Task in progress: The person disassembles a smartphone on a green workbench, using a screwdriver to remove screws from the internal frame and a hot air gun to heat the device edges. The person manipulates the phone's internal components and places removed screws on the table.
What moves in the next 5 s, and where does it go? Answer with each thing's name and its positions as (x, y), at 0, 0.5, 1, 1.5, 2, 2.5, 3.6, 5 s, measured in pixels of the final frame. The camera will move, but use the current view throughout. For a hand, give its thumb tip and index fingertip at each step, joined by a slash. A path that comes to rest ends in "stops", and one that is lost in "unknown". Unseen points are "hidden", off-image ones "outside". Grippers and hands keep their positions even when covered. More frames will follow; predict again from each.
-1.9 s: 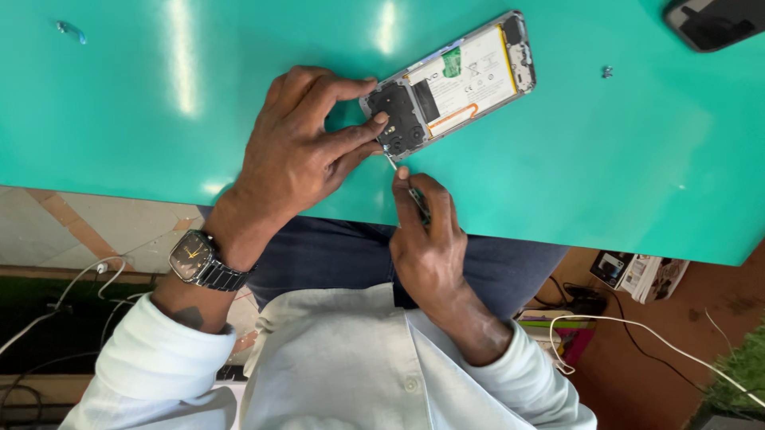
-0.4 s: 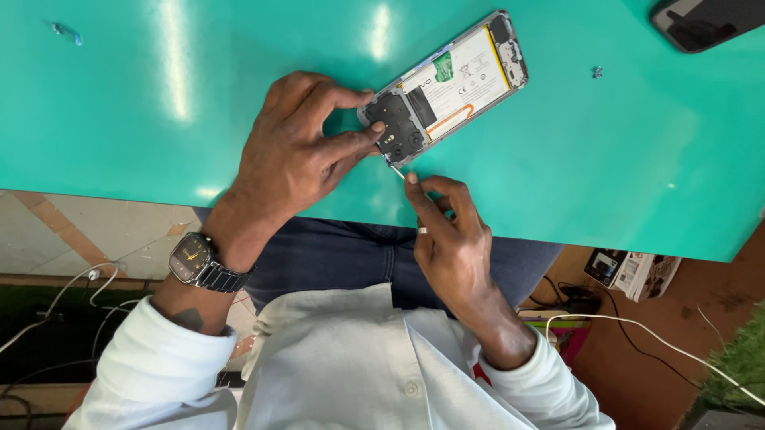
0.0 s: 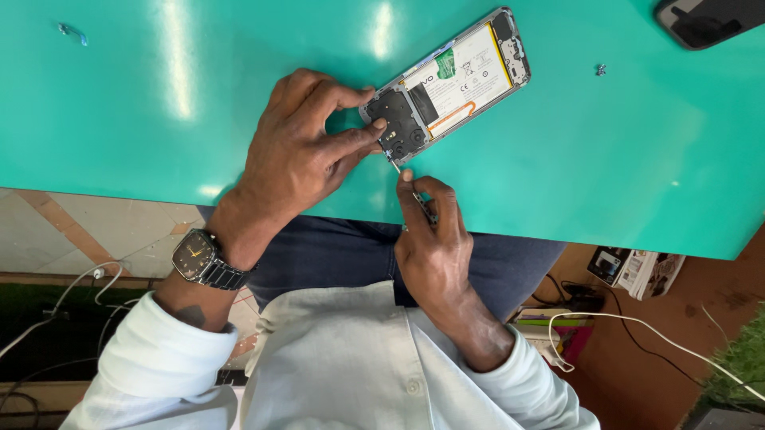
thin metal screwdriver: (414, 191) (416, 184) (410, 189) (426, 181) (419, 184) (417, 185) (426, 176) (410, 180)
right hand: (421, 220)/(403, 173) (422, 210)/(405, 170) (412, 212)/(398, 166) (424, 193)/(416, 167) (426, 213)/(405, 167) (429, 220)/(405, 172) (426, 195)/(413, 154) (414, 214)/(395, 159)

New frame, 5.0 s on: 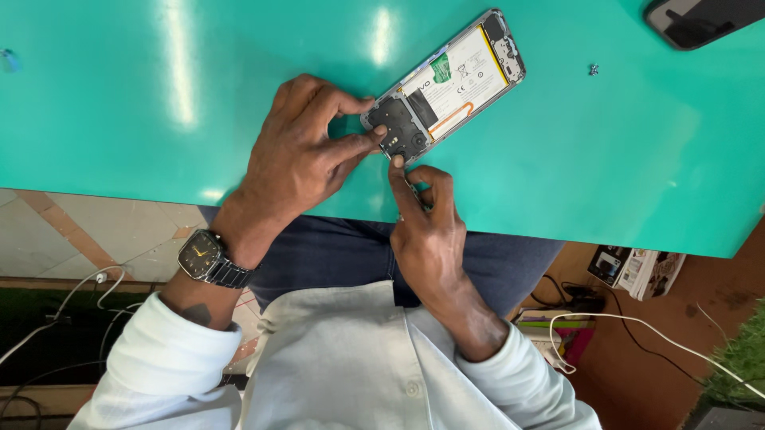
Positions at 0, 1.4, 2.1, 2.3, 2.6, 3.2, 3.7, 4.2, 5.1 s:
left hand: (397, 144)/(402, 126) (375, 170)/(375, 118) (387, 181)/(377, 133) (388, 181)/(379, 131) stops
right hand: (414, 218)/(396, 164) (438, 216)/(411, 174) (430, 226)/(405, 183) (425, 217)/(404, 179) (427, 220)/(404, 174) (425, 216)/(406, 180) (421, 209)/(405, 176) stops

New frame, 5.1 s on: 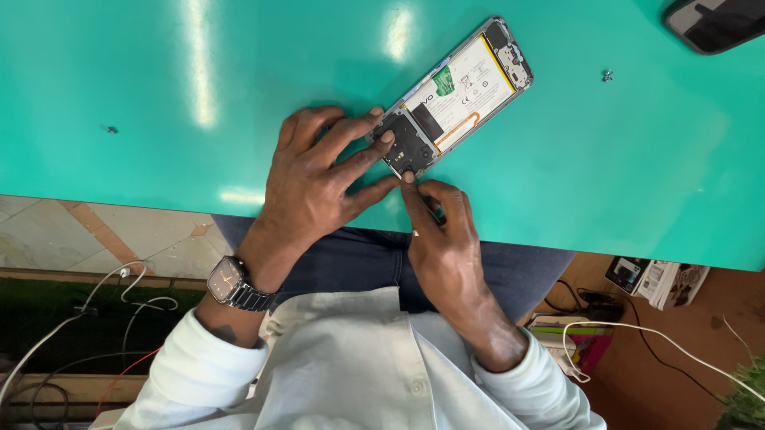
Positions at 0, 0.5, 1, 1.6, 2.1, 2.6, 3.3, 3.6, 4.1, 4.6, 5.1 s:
left hand: (399, 186)/(390, 138) (398, 185)/(388, 142) (404, 184)/(393, 133) (405, 174)/(392, 123) (405, 177)/(388, 126) (402, 170)/(388, 126) (395, 177)/(382, 135) stops
right hand: (426, 218)/(407, 180) (431, 217)/(407, 175) (443, 226)/(416, 182) (424, 214)/(406, 179) (435, 222)/(414, 179) (422, 203)/(404, 168) (434, 203)/(409, 170) (430, 204)/(403, 171) (437, 211)/(410, 174) (431, 207)/(405, 172) (430, 207)/(407, 173)

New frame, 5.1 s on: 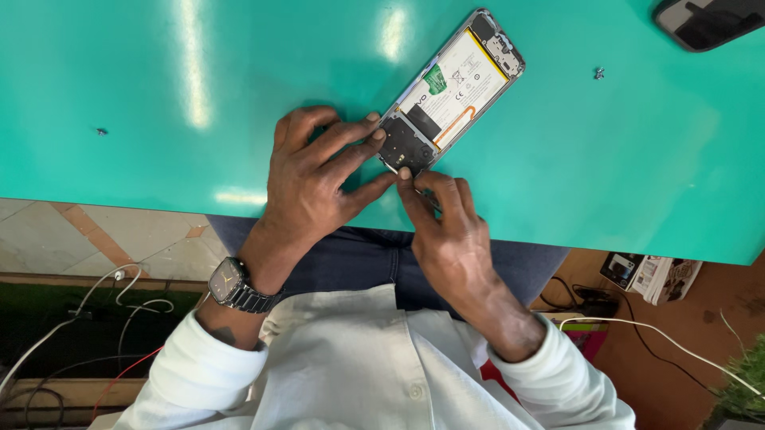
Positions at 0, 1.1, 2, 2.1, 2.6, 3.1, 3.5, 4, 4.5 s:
opened smartphone with exposed battery: (448, 94) (437, 99) (395, 136) (389, 151) (397, 168) (392, 167) (369, 165) (365, 161) (372, 165)
thin metal screwdriver: (416, 189) (470, 157) (492, 142) (473, 153) (475, 112) (466, 114) (437, 108) (440, 114) (464, 119)
left hand: (394, 176)/(378, 139) (403, 189)/(319, 141) (471, 212)/(438, 158) (453, 226)/(423, 178) (368, 243)/(380, 214) (362, 241)/(373, 214) (353, 245)/(361, 210) (351, 244)/(359, 210) (355, 248)/(362, 219)
right hand: (425, 206)/(401, 173) (465, 172)/(466, 147) (493, 133)/(484, 120) (481, 155)/(467, 136) (492, 125)/(466, 111) (490, 139)/(456, 105) (459, 127)/(430, 103) (469, 129)/(437, 109) (496, 151)/(453, 120)

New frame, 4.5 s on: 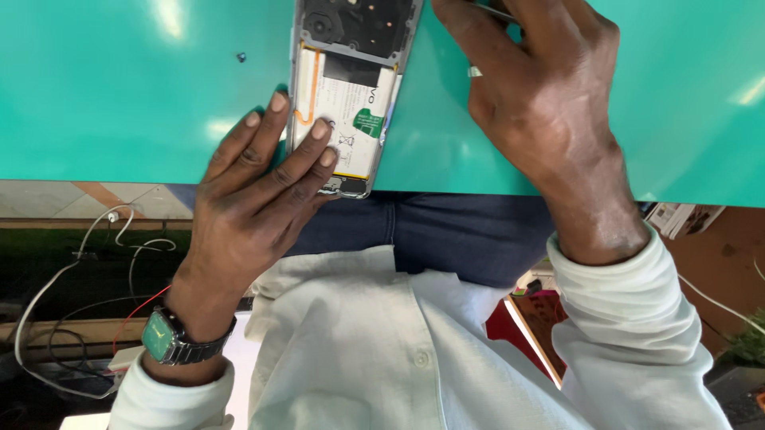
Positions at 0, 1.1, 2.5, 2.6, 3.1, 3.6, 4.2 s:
opened smartphone with exposed battery: (349, 84) (327, 77) (327, 77) (327, 77) (327, 77) (309, 66) (312, 65)
thin metal screwdriver: (472, 6) outside outside outside outside outside outside
left hand: (332, 194)/(337, 159) outside outside outside (530, 188)/(522, 125) (337, 137)/(294, 59) (338, 138)/(293, 58)
right hand: (517, 57)/(455, 7) (442, 10)/outside (459, 28)/outside (464, 36)/outside (447, 22)/outside (444, 32)/outside (456, 29)/outside

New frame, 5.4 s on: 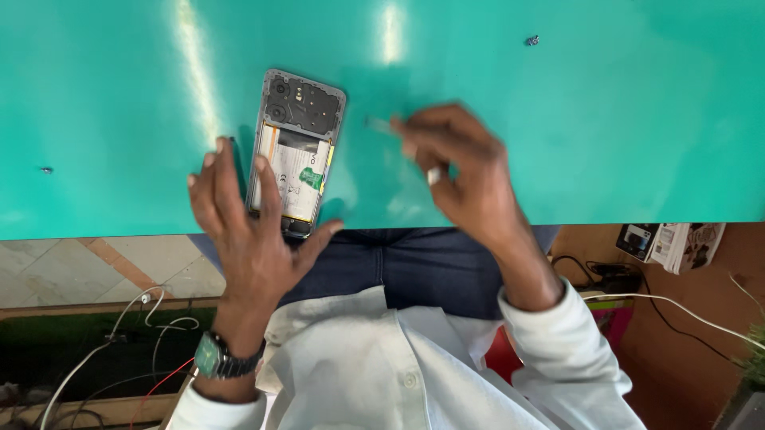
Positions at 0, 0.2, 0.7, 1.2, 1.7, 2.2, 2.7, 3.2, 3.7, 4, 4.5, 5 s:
opened smartphone with exposed battery: (296, 154) (296, 154) (296, 154) (296, 154) (296, 154) (321, 138) (339, 130) (343, 130) (345, 129) (346, 129) (346, 130) (369, 128)
thin metal screwdriver: (404, 133) (398, 265) (427, 242) (398, 307) (415, 268) (352, 206) (362, 202) (367, 207) (363, 205) (364, 204) (362, 205) (401, 198)
left hand: (336, 220)/(284, 163) (350, 284)/(356, 257) (162, 266)/(137, 259) (349, 308)/(353, 289) (186, 269)/(167, 284) (321, 230)/(292, 188) (332, 218)/(307, 177) (331, 217)/(308, 176) (330, 213)/(309, 176) (331, 214)/(309, 176) (333, 214)/(311, 176) (327, 192)/(329, 148)
right hand: (428, 166)/(389, 137) (419, 273)/(375, 255) (435, 256)/(420, 228) (416, 317)/(389, 296) (425, 277)/(408, 257) (383, 220)/(351, 206) (389, 212)/(363, 203) (401, 213)/(368, 207) (396, 215)/(367, 202) (398, 221)/(365, 205) (393, 217)/(360, 206) (413, 211)/(394, 191)

